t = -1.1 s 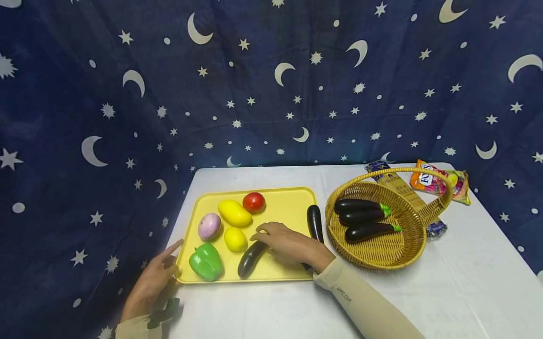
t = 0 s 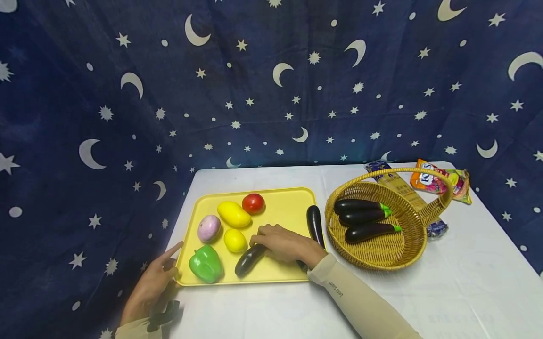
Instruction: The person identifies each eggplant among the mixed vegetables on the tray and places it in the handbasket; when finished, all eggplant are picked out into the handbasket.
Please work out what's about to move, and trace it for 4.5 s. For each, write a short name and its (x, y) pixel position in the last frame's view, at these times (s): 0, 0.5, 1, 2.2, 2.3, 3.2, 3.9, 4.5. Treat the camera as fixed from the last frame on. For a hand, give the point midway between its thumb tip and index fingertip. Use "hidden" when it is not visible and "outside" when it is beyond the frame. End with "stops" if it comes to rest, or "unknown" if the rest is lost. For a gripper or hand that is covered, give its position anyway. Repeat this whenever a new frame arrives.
long purple eggplant with grey stem: (256, 253) (257, 254) (261, 252) (301, 243) (304, 243) (372, 235) (373, 241) (375, 244)
right hand: (260, 253) (262, 254) (265, 254) (304, 242) (309, 243) (382, 238) (377, 245) (376, 242)

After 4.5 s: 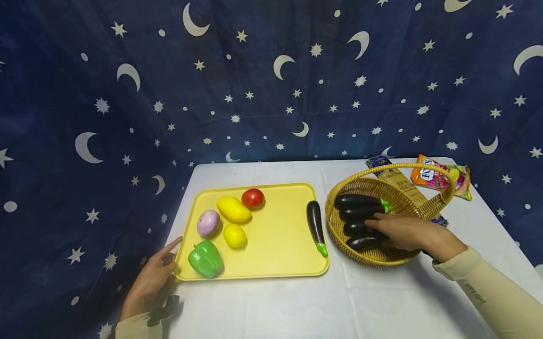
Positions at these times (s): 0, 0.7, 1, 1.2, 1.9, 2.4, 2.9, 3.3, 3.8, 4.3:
dark eggplant with green stem: (316, 227) (316, 227) (316, 227) (316, 227) (316, 227) (315, 219) (312, 219) (303, 223) (301, 224) (298, 233)
right hand: (376, 238) (377, 236) (375, 233) (362, 229) (298, 242) (304, 229) (308, 224) (304, 227) (299, 229) (300, 237)

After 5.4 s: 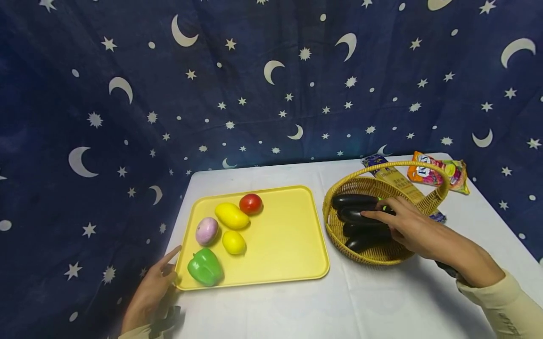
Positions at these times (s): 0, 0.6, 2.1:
right hand: (380, 224) (377, 208) unknown

